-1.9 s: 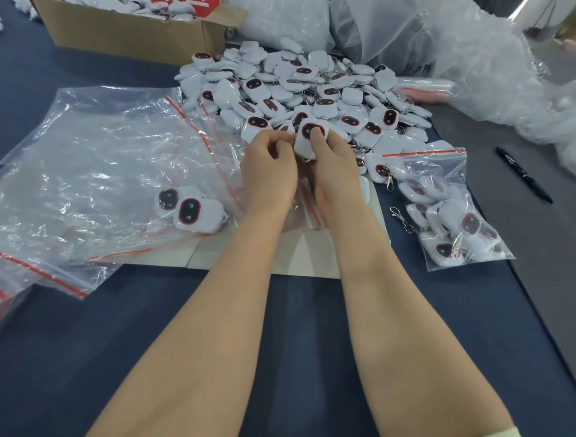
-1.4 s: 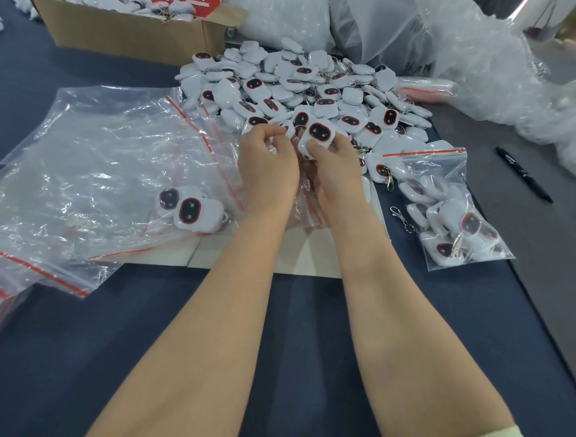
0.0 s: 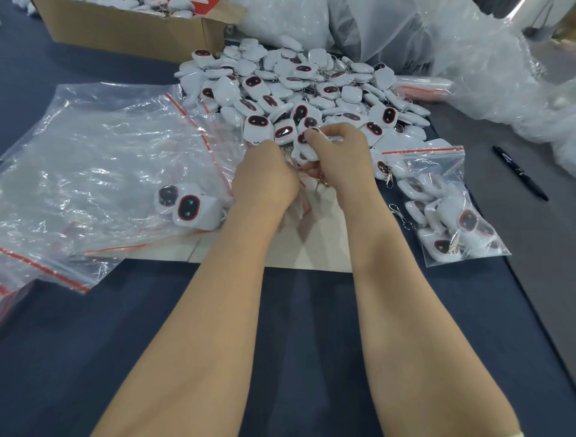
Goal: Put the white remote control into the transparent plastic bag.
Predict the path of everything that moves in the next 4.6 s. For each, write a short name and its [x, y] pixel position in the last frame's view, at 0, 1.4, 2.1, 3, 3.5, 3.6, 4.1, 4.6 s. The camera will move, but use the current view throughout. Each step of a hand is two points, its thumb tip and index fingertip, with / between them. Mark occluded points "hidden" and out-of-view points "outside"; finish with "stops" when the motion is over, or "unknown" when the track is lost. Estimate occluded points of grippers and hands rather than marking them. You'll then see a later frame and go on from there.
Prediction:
white remote control: [309, 147] [230, 186] [236, 192] stops
white remote control: hidden hidden [307, 149] [312, 126] [307, 100] [326, 118] [325, 141] [321, 140]
left hand: [280, 158]/[276, 159] [292, 131]/[292, 124] [291, 156]/[294, 155] [294, 152]/[280, 131] [302, 122]/[304, 135] [305, 129]/[306, 140] [301, 168]/[288, 151] [300, 163]/[287, 149]
right hand: [307, 134]/[316, 133] [298, 184]/[278, 185] [302, 153]/[308, 128] [316, 128]/[323, 120] [297, 109]/[297, 125] [308, 116]/[306, 125] [311, 132]/[314, 139] [310, 132]/[308, 136]

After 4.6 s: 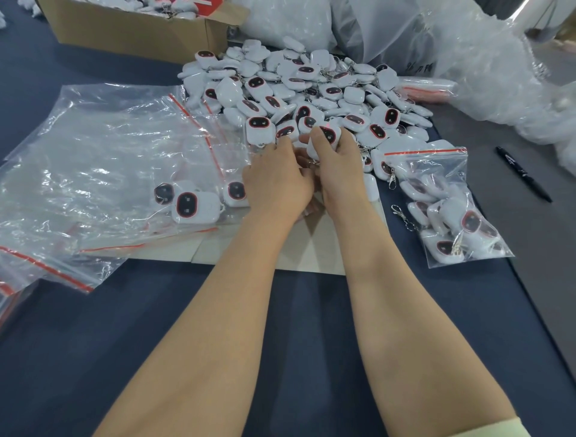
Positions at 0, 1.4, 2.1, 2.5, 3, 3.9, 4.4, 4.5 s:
white remote control: [324, 141] [313, 169] [309, 156] [315, 167] hidden hidden hidden hidden
left hand: [302, 164]/[289, 150] [283, 132]/[277, 144] [287, 157]/[280, 161] [295, 128]/[291, 136] [296, 127]/[295, 132] [307, 159]/[300, 163] [306, 172]/[301, 165] [305, 172]/[298, 164]
right hand: [313, 133]/[311, 136] [297, 143]/[314, 142] [314, 143]/[325, 139] [303, 130]/[300, 148] [306, 161]/[282, 154] [319, 149]/[330, 138] [314, 128]/[308, 133] [314, 127]/[308, 132]

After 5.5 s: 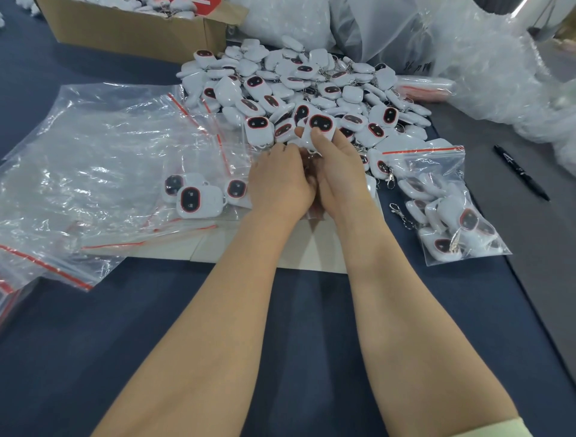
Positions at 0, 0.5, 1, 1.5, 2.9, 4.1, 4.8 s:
white remote control: [319, 132] [335, 118] [302, 134] hidden hidden hidden hidden
white remote control: hidden hidden hidden hidden [320, 155] [320, 141] [323, 137]
left hand: [306, 170]/[298, 156] [307, 171]/[285, 165] [281, 133]/[282, 142] [295, 124]/[296, 133] [302, 152]/[294, 155] [303, 152]/[299, 157] [306, 157]/[303, 162]
right hand: [309, 136]/[300, 128] [327, 122]/[326, 123] [293, 139]/[311, 135] [294, 158]/[279, 157] [321, 171]/[328, 168] [308, 135]/[304, 135] [325, 135]/[313, 129]

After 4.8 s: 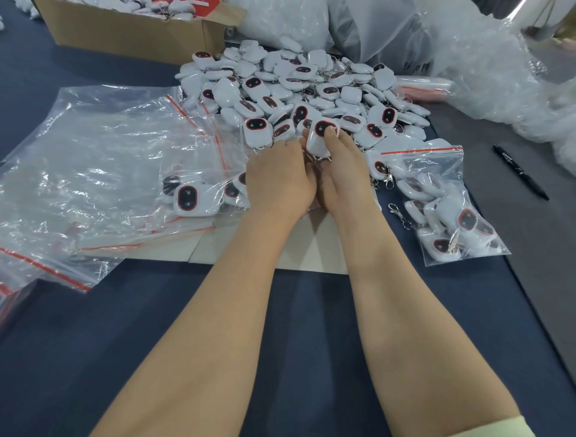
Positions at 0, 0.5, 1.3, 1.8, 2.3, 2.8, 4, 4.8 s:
white remote control: [321, 137] [321, 129] [314, 151] hidden hidden hidden hidden hidden
white remote control: hidden hidden hidden hidden hidden [317, 154] [325, 140] [329, 138]
left hand: [304, 157]/[301, 163] [302, 167]/[288, 168] [288, 128]/[284, 134] [295, 127]/[295, 130] [295, 129]/[296, 134] [303, 148]/[299, 155] [300, 144]/[295, 151] [302, 144]/[297, 151]
right hand: [323, 136]/[311, 130] [316, 139]/[313, 127] [294, 141]/[305, 142] [293, 154]/[286, 160] [298, 148]/[283, 150] [318, 152]/[318, 140] [315, 138]/[320, 138] [330, 131]/[319, 133]

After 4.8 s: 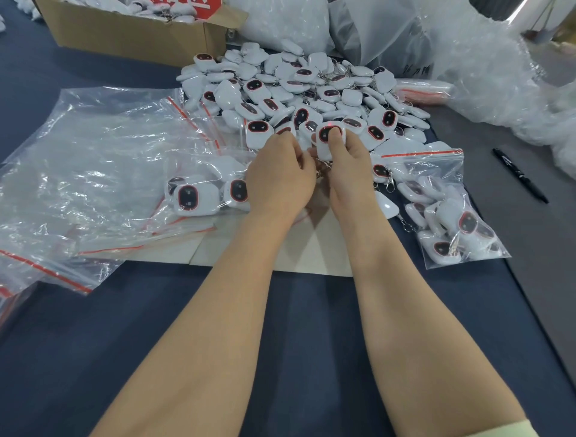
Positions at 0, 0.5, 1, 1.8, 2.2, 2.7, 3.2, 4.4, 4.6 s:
white remote control: hidden hidden hidden hidden hidden [317, 162] [315, 159] [320, 141] [321, 140]
left hand: [303, 146]/[298, 153] [294, 133]/[294, 139] [297, 118]/[297, 124] [289, 117]/[293, 124] [299, 134]/[297, 141] [300, 136]/[298, 144] [297, 134]/[295, 140] [302, 134]/[299, 145] [301, 134]/[298, 144]
right hand: [331, 134]/[320, 135] [319, 135]/[327, 129] [295, 141]/[300, 147] [289, 165]/[272, 164] [311, 169]/[315, 145] [317, 176]/[315, 148] [313, 174]/[309, 160] [307, 141]/[312, 143] [310, 138]/[309, 141]

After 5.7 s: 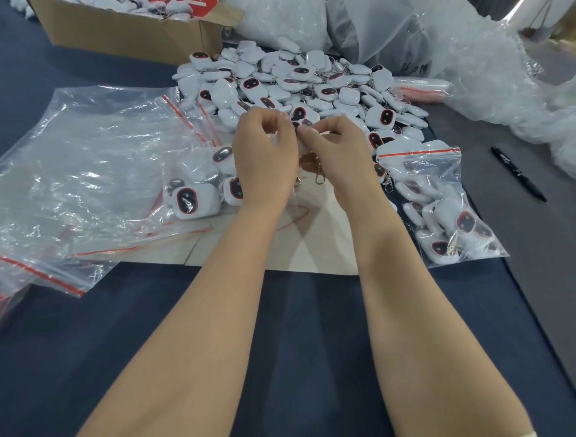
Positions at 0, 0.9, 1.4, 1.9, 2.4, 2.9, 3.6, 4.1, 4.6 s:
white remote control: hidden hidden hidden [317, 157] [322, 139] [325, 139] [323, 138] [323, 142] [323, 126]
left hand: [279, 114]/[284, 120] [282, 110]/[287, 117] [289, 125]/[289, 131] [291, 126]/[292, 131] [290, 127]/[290, 133] [291, 126]/[291, 132] [291, 125]/[291, 133] [292, 125]/[292, 132] [284, 119]/[289, 128]
right hand: [300, 127]/[311, 132] [291, 155]/[275, 149] [311, 155]/[310, 138] [313, 167]/[323, 136] [306, 140]/[316, 133] [322, 128]/[317, 132] [308, 135]/[305, 140] [321, 138]/[309, 135] [310, 131]/[320, 131]

